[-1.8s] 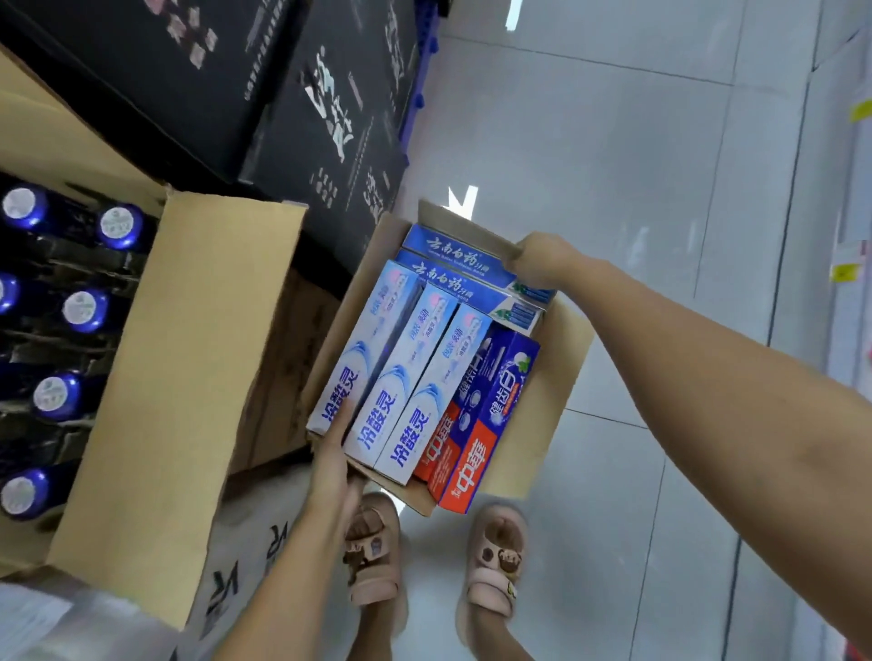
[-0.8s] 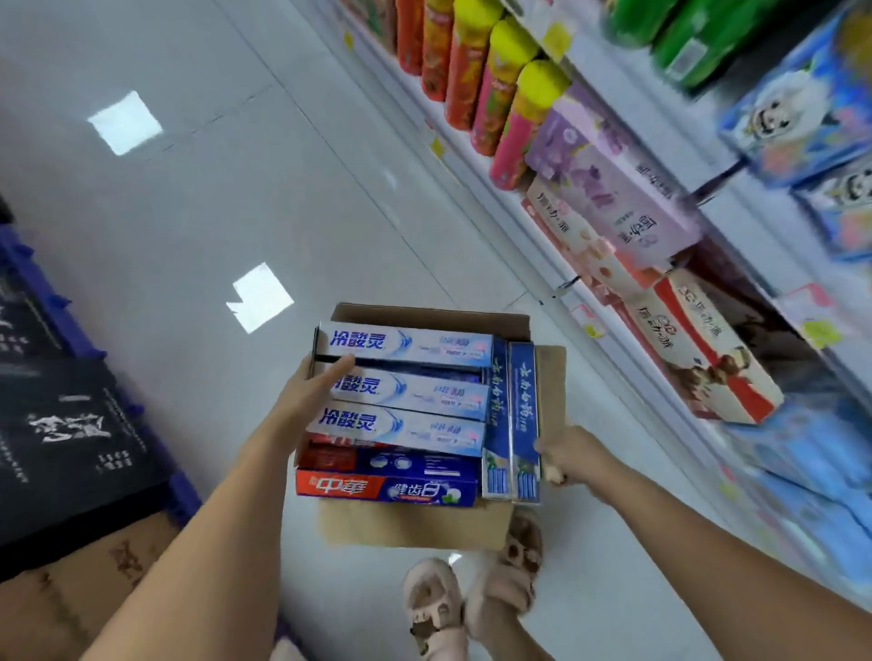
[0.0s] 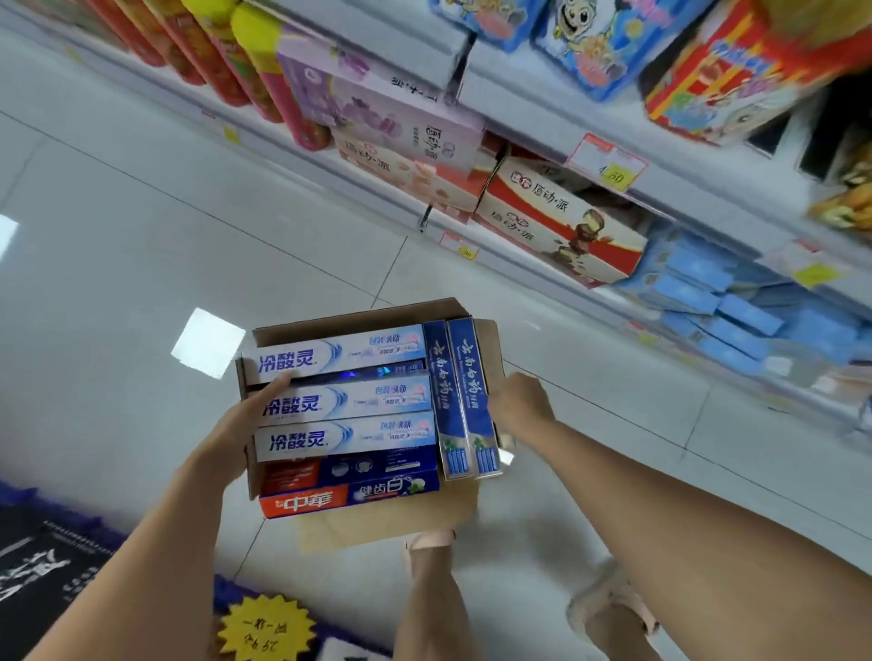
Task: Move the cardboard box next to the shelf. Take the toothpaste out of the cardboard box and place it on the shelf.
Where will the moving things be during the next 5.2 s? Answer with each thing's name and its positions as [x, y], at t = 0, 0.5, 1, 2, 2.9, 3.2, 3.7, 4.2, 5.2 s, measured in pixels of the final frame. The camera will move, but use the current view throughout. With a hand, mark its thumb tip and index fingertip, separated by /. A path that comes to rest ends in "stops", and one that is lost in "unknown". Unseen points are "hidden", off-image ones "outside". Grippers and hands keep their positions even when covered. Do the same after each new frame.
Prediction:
open cardboard box: [373, 420] [569, 447] [776, 516] outside outside outside outside outside outside
left hand: [294, 379]/[302, 384] [532, 386]/[524, 385] [787, 468]/[753, 460] outside outside outside outside outside outside
right hand: [490, 396]/[498, 409] [676, 458]/[694, 474] outside outside outside outside outside outside outside

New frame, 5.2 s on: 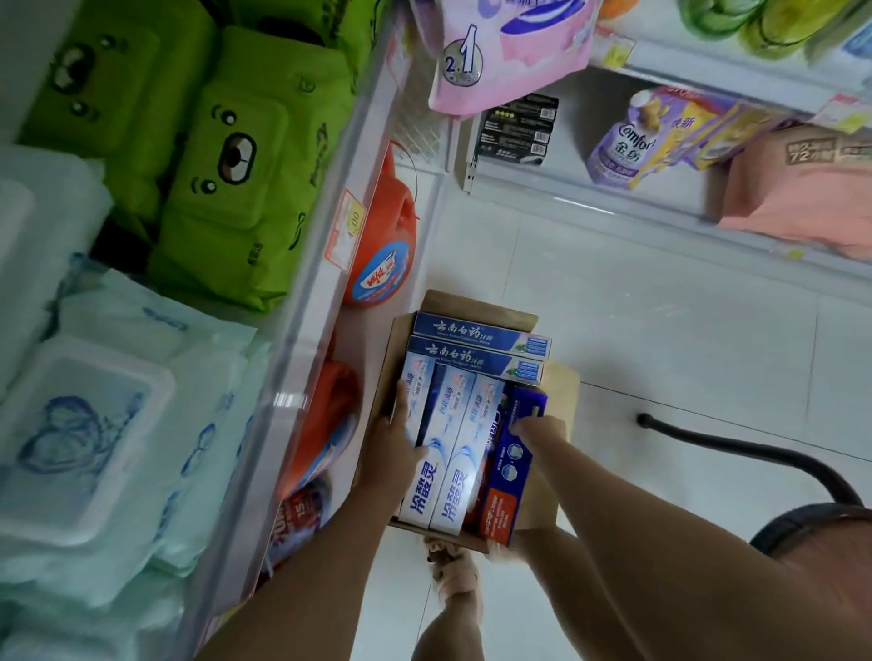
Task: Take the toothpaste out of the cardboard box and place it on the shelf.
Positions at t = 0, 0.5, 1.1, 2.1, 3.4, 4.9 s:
red and blue Zhonghua toothpaste box: [512, 466] [512, 466] [512, 466] [499, 490] [442, 545] outside
red and blue Zhonghua toothpaste box: hidden hidden hidden hidden [485, 455] [755, 542]
left hand: [426, 447]/[395, 378] [427, 448]/[396, 379] [471, 461]/[448, 437] [495, 485]/[458, 472] [448, 537]/[405, 535] outside/[603, 625]
right hand: [509, 428]/[530, 431] [483, 420]/[496, 419] [487, 415]/[502, 419] [496, 454]/[465, 439] [488, 437]/[463, 430] [854, 560]/[690, 468]

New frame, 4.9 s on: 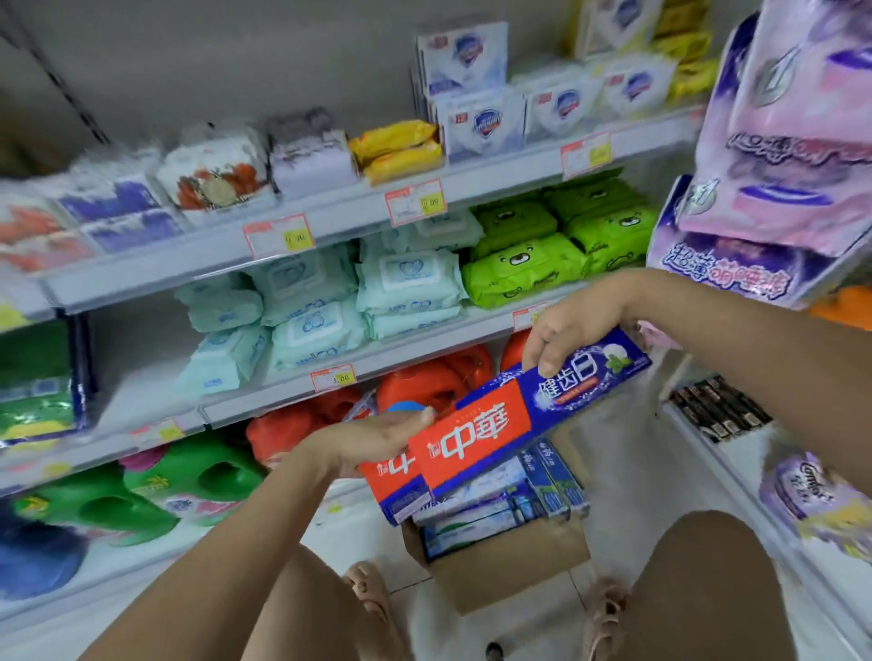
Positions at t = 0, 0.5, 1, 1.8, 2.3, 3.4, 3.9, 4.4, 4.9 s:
red and blue Zhonghua toothpaste box: [456, 457] [522, 424] [589, 101] outside hidden outside outside outside hidden
red and blue Zhonghua toothpaste box: [529, 406] [510, 362] [540, 42] outside hidden outside outside outside hidden
right hand: [540, 382]/[537, 388] [562, 293]/[554, 304] outside outside unknown

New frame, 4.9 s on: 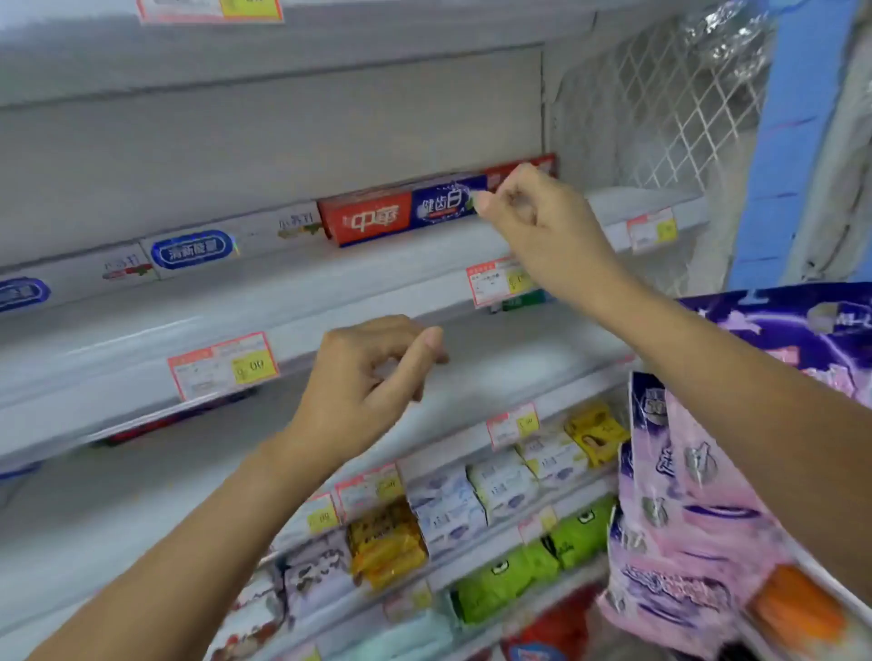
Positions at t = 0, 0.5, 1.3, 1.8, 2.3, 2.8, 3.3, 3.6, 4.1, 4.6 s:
white and light blue Lengsuanling toothpaste box: hidden outside outside outside outside outside outside outside outside [628, 649]
white and light blue Lengsuanling toothpaste box: hidden outside outside outside outside outside outside outside outside [612, 621]
left hand: [435, 327]/[438, 374] outside outside outside outside outside outside outside outside [590, 572]/[610, 591]
right hand: [477, 194]/[499, 216] [531, 636]/[540, 636] outside outside outside outside outside outside [561, 593]/[561, 590] [632, 454]/[640, 434]

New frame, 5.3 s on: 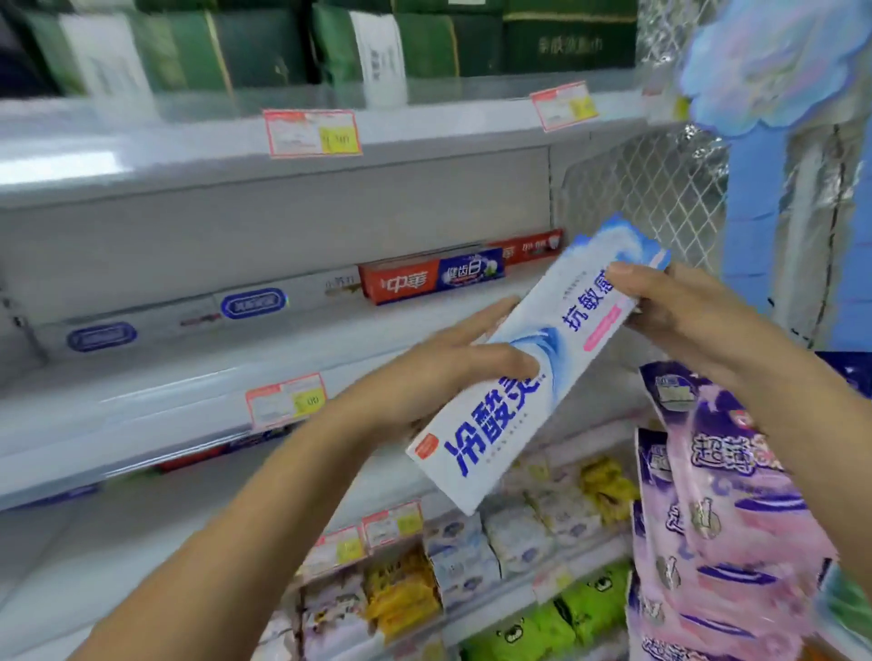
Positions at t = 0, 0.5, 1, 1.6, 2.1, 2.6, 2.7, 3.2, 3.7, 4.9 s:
white and light blue Lengsuanling toothpaste box: [531, 334] [333, 251] [336, 301] [513, 503] [429, 464] [359, 470] stops
white and light blue Lengsuanling toothpaste box: [538, 368] [378, 298] [362, 338] [460, 454] [424, 454] [409, 441] [406, 441] [392, 430] [377, 444] [356, 421]
left hand: [534, 374]/[555, 320] [353, 308]/[372, 245] [336, 351]/[345, 250] [443, 482]/[437, 366] [409, 460]/[387, 420] [344, 483]/[336, 463] [345, 492]/[338, 467] [325, 466]/[325, 444] [335, 476]/[309, 448] [347, 464]/[349, 466]
right hand: [607, 283]/[578, 271] [445, 269]/[433, 215] [436, 324]/[421, 218] [552, 444]/[503, 346] [481, 447]/[465, 408] [451, 407]/[448, 408] [445, 403]/[444, 404] [435, 412]/[430, 403] [425, 443]/[435, 428] [405, 423]/[432, 428]

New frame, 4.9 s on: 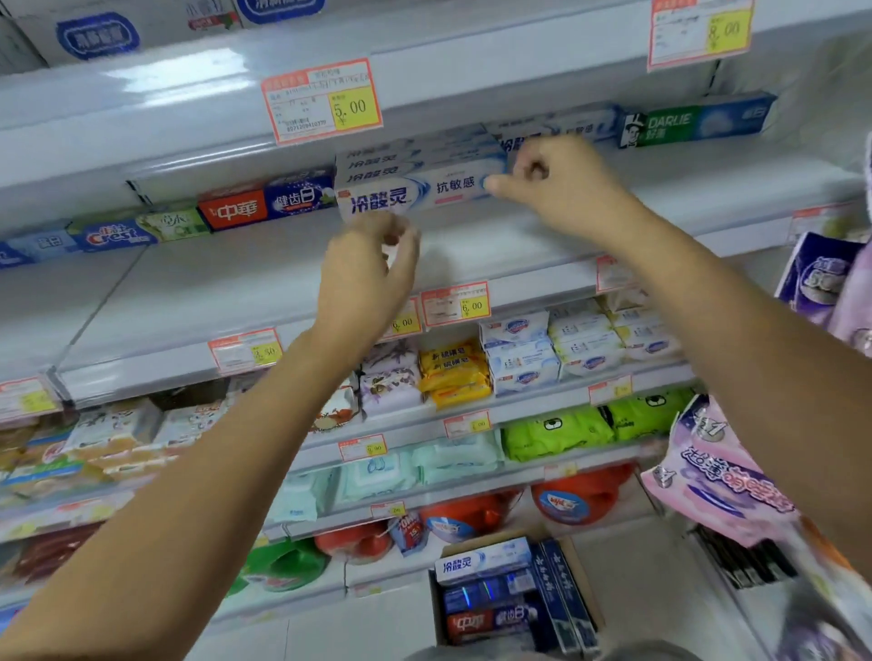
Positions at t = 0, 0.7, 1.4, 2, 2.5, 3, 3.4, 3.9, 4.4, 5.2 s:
dark blue Yunnan Baiyao toothpaste box: [553, 600] [553, 600] [553, 600] [552, 600] [563, 626] [527, 660] outside outside outside outside
dark blue Yunnan Baiyao toothpaste box: [572, 594] [572, 594] [562, 587] [571, 597] [612, 609] outside outside outside outside outside
left hand: [407, 224]/[410, 231] [473, 564]/[465, 562] [474, 617]/[475, 620] [568, 611]/[552, 625] outside/[572, 655] outside/[549, 651] [510, 644]/[529, 639] outside/[485, 629] [390, 636]/[429, 603] [364, 601]/[408, 596]
right hand: [486, 180]/[523, 190] [572, 554]/[574, 550] [551, 604]/[575, 598] [563, 611]/[575, 613] [607, 617]/[624, 646] outside outside outside outside outside/[413, 630]

